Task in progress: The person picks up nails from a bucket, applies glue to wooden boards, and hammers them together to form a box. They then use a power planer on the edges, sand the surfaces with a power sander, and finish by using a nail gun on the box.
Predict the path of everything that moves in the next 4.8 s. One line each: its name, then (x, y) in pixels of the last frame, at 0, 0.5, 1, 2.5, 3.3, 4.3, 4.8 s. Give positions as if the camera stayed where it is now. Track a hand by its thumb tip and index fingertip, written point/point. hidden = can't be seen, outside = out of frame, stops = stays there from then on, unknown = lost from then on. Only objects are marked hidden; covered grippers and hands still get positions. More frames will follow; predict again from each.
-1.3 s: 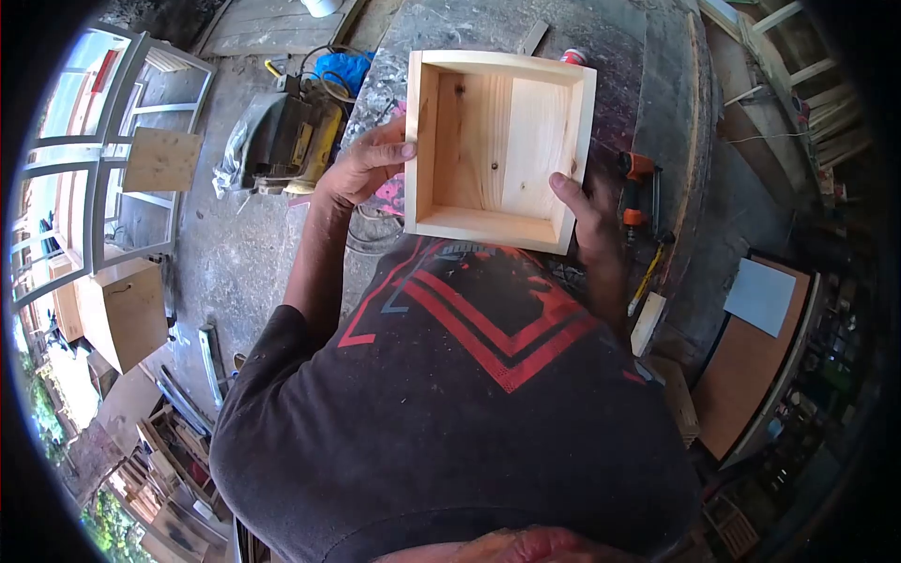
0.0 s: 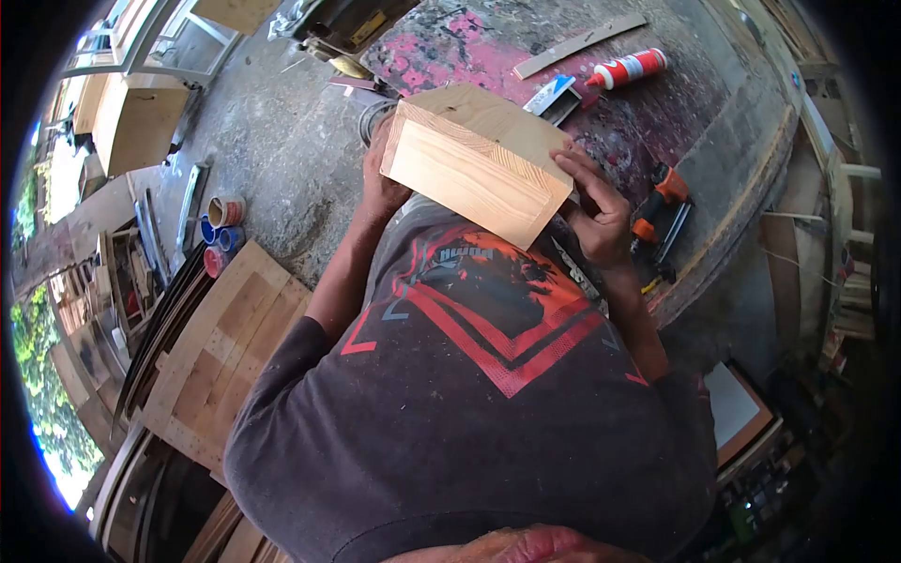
open wooden box: (476, 162) (460, 150) (481, 141) (489, 129) stops
orange and black nail gun: (660, 210) (660, 210) (660, 210) (652, 269) (616, 229) hidden hidden
left hand: (429, 156)/(414, 121) (396, 158)/(405, 121) (423, 133)/(439, 82) (419, 144)/(421, 113) (405, 268)/(402, 268) unknown
right hand: (557, 199)/(557, 160) (516, 181)/(521, 162) (546, 151)/(530, 144) (659, 258)/(652, 257) (601, 218)/(628, 222) unknown

